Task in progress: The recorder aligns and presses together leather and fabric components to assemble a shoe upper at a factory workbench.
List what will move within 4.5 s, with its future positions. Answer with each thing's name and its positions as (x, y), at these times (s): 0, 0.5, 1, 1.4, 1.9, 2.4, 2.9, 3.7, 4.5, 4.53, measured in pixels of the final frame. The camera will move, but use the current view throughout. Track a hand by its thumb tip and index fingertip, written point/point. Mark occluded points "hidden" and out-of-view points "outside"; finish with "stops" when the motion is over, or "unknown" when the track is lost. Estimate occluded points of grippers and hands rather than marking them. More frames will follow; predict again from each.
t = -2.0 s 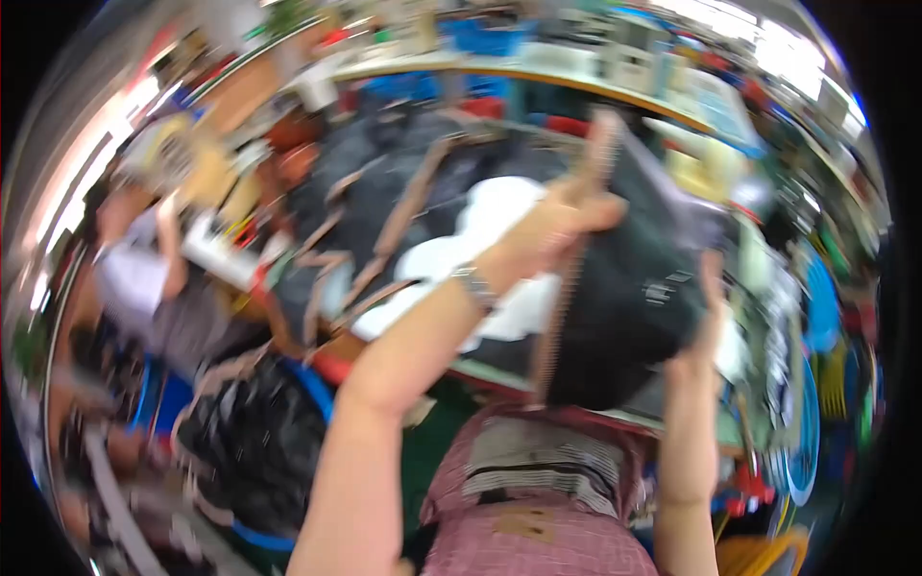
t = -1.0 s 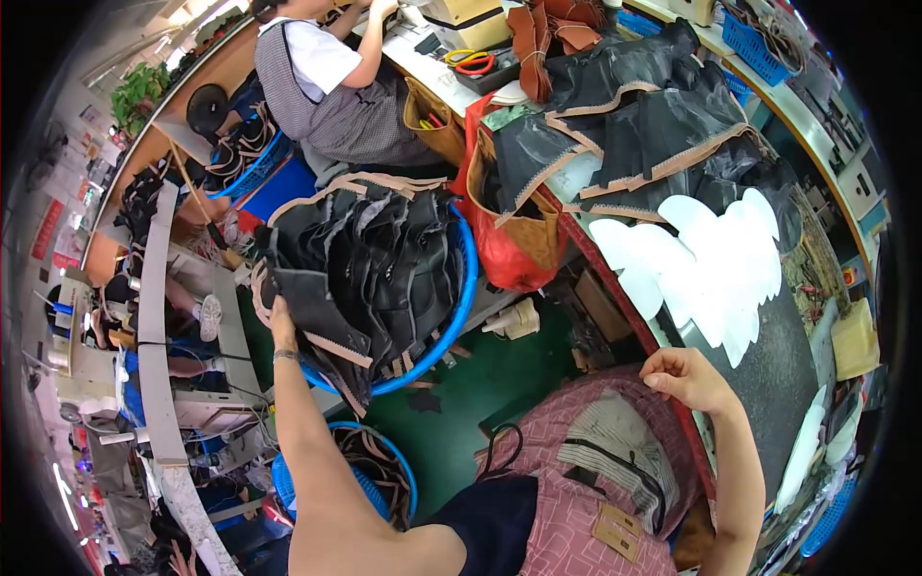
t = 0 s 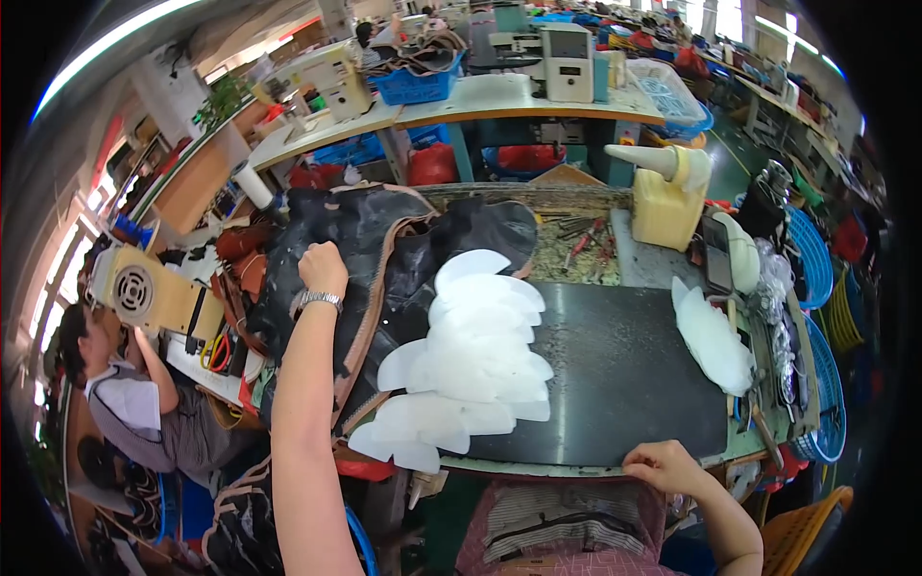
black leather shoe upper with tan trim: (334, 238) (629, 240) (585, 350) (587, 358) (595, 353) stops
white half-moon toe stiffener: hidden hidden hidden (715, 352) (713, 359) (712, 361) (733, 355) (603, 429) (601, 442) (602, 437)
left hand: (331, 254)/(325, 258) (605, 170)/(611, 154) (629, 425)/(642, 386) (579, 459)/(611, 426) (703, 359)/(703, 327) (684, 353)/(688, 309) (693, 362)/(695, 329) (571, 427)/(559, 382) (568, 433)/(565, 404) (570, 429)/(565, 397)
right hand: (626, 472)/(627, 467) (725, 414)/(745, 390) (592, 460)/(603, 439) (731, 346)/(734, 340) (699, 332)/(710, 324) (697, 325)/(699, 316) (742, 320)/(739, 317) (641, 417)/(640, 416) (648, 431)/(647, 429) (649, 424)/(648, 422)

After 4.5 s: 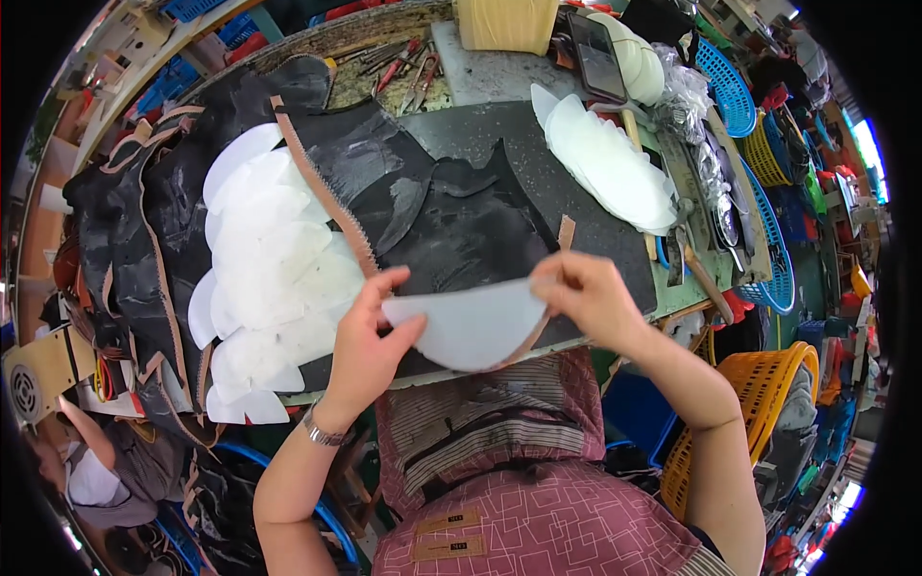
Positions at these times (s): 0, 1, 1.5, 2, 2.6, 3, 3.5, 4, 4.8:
black leather shoe upper with tan trim: (425, 206) (425, 199) (502, 285) (469, 315) (469, 315) (469, 315) (469, 315) (536, 318) (671, 363)
white half-moon toe stiffener: (468, 325) (492, 319) (649, 231) (650, 223) (650, 223) (650, 223) (650, 223) (651, 275) hidden
white notched heel stiffener: hidden hidden hidden (261, 212) (418, 235) (470, 294) (474, 298) (456, 347) hidden
left hand: (422, 321)/(405, 275) (460, 311)/(455, 235) (459, 358)/(450, 286) (241, 213)/(230, 199) (328, 235)/(349, 210) (419, 298)/(417, 278) (435, 312)/(420, 291) (483, 371)/(478, 354) (474, 355)/(476, 365)
right hand: (539, 290)/(537, 285) (523, 222)/(536, 209) (593, 139)/(580, 104) (231, 191)/(225, 188) (478, 210)/(459, 200) (504, 262)/(496, 254) (505, 276)/(500, 259) (501, 373)/(486, 336) (594, 351)/(575, 310)

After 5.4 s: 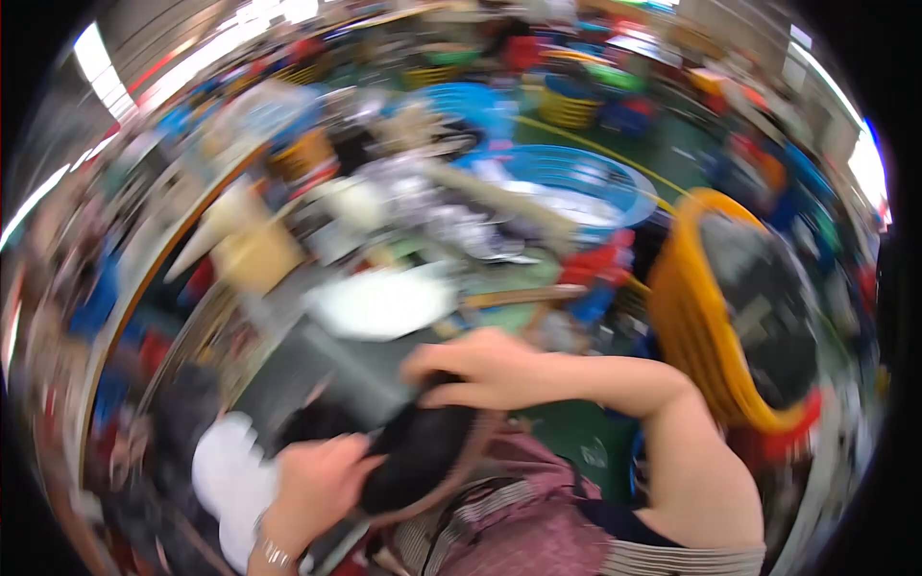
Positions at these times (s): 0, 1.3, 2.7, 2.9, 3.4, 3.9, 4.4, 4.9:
black leather shoe upper with tan trim: (411, 446) (371, 362) (348, 565) (298, 569) (292, 461) (334, 509) (334, 509) (363, 575)
stack of dark grey fabric linings: (756, 295) (765, 273) (251, 364) (248, 356) stops
dark grey fabric lining with tape strip: hidden hidden (246, 410) (233, 418) (233, 418) (245, 410) (142, 441) (262, 446)
left hand: (373, 468)/(357, 460) (325, 383)/(317, 384) outside outside/(256, 563) (274, 461)/(267, 455) (299, 419)/(285, 388) (96, 445)/(101, 438) (313, 457)/(307, 430)
right hand: (433, 410)/(416, 382) (752, 268)/(766, 261) (272, 433)/(245, 430) (269, 455)/(255, 445) (301, 404)/(309, 406) (293, 371)/(290, 369) (302, 435)/(282, 407) outside

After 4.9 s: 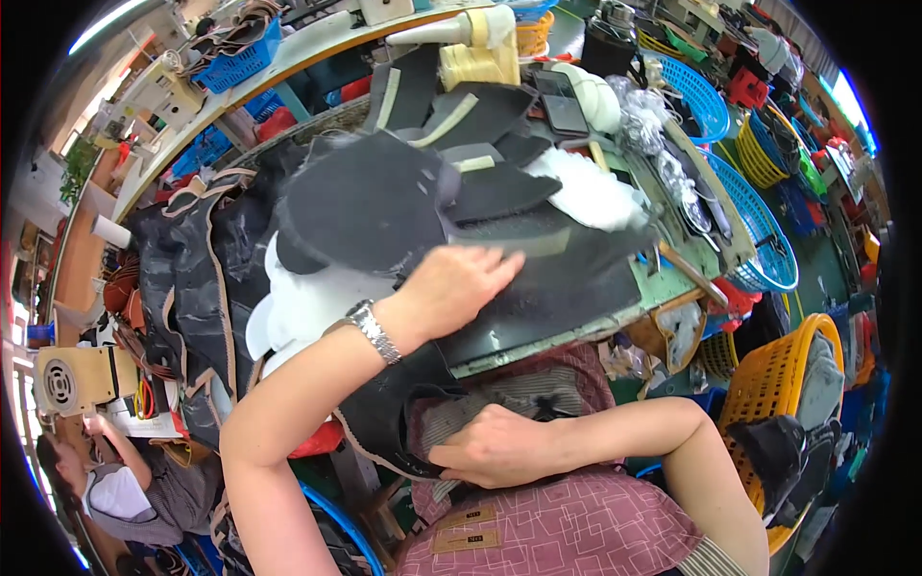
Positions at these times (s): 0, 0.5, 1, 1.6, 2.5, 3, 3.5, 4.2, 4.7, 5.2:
black leather shoe upper with tan trim: (403, 425) (432, 485) (481, 319) (480, 323) (482, 327) (529, 305) (577, 213) (583, 206) (598, 241) (566, 304)
dark grey fabric lining with tape strip: (439, 230) (482, 267) (482, 267) (571, 274) (570, 281) (614, 247) (667, 162) (671, 117) (590, 174) (503, 210)
left hand: (491, 276)/(512, 246) (435, 498)/(421, 484) (519, 283)/(509, 268) (540, 291)/(524, 283) (535, 288)/(525, 278) (582, 270)/(569, 261) (592, 152)/(566, 141) (625, 173)/(603, 156) (554, 250)/(531, 227) (574, 285)/(571, 276)
right hand: (450, 474)/(463, 457) (510, 459)/(492, 436) (573, 349)/(577, 356) (571, 357)/(585, 331) (564, 357)/(573, 325) (628, 333)/(614, 297) (637, 235)/(626, 232) (651, 188)/(668, 154) (719, 188)/(710, 173) (636, 287)/(633, 260)

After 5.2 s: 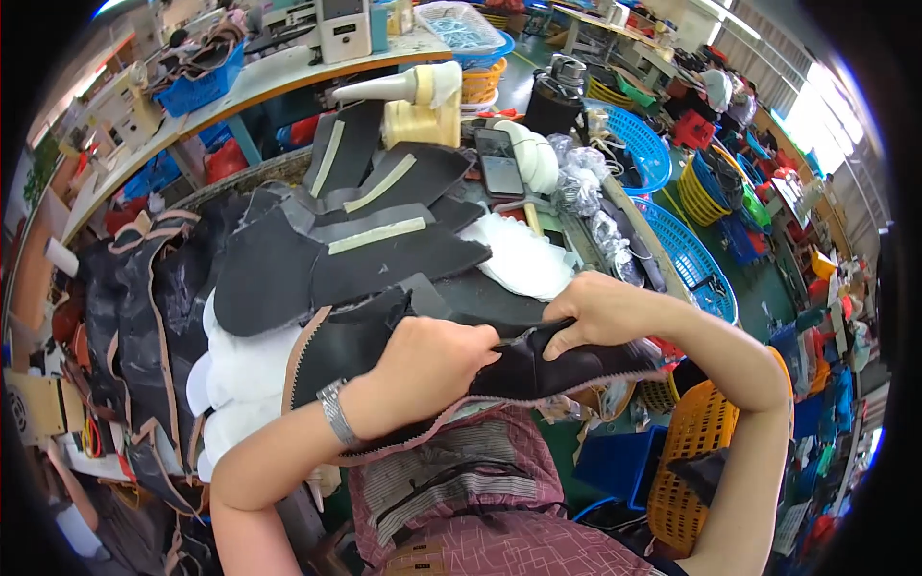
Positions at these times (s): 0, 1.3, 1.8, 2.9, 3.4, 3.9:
black leather shoe upper with tan trim: (483, 374) (486, 481) (494, 479) (487, 481) (478, 488) (458, 487)
dark grey fabric lining with tape strip: (411, 300) (421, 381) (418, 382) (401, 391) (397, 388) (401, 397)
left hand: (489, 359)/(486, 350) (483, 467)/(467, 455) (477, 469)/(460, 456) (468, 466)/(452, 458) (461, 469)/(443, 454) (444, 468)/(413, 455)
right hand: (553, 357)/(551, 327) (526, 448)/(520, 444) (506, 446)/(518, 448) (489, 440)/(498, 434) (498, 464)/(492, 446) (488, 458)/(493, 439)

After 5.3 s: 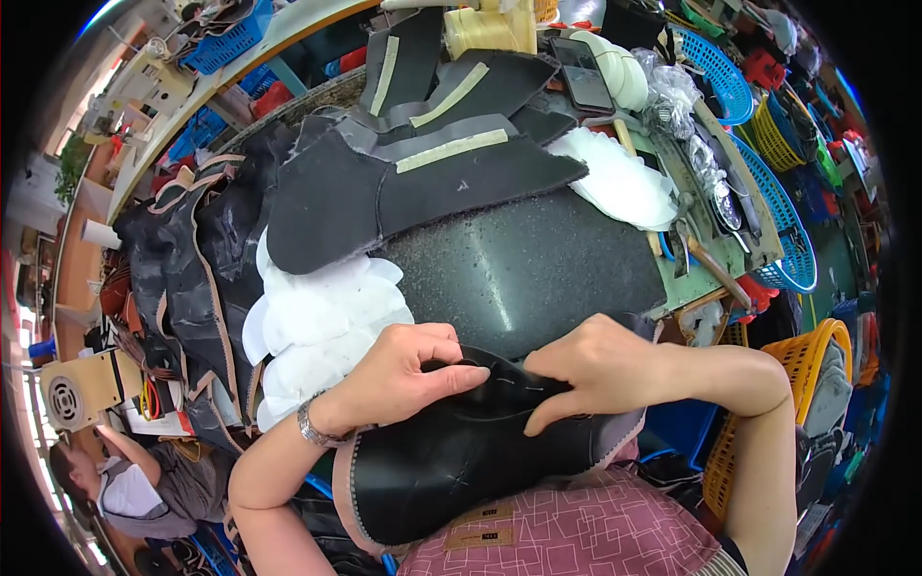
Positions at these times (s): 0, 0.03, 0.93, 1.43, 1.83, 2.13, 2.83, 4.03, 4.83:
black leather shoe upper with tan trim: (475, 446) (475, 446) (502, 456) (512, 451) (505, 448) (503, 450) (495, 449) (512, 465) (515, 463)
dark grey fabric lining with tape strip: (504, 370) (504, 369) (517, 371) (503, 379) (509, 354) (514, 366) (518, 364) (529, 368) (530, 394)
left hand: (480, 377)/(459, 383) (479, 378)/(459, 384) (493, 393)/(483, 383) (482, 414)/(478, 408) (484, 386)/(473, 375) (489, 372)/(474, 368) (476, 371)/(454, 379) (512, 380)/(506, 377) (506, 428)/(497, 404)
right hand: (534, 420)/(555, 384) (535, 420)/(551, 386) (541, 429)/(560, 394) (539, 413)/(538, 386) (541, 393)/(538, 368) (547, 408)/(538, 380) (544, 399)/(563, 375) (575, 402)/(548, 375) (573, 418)/(594, 395)

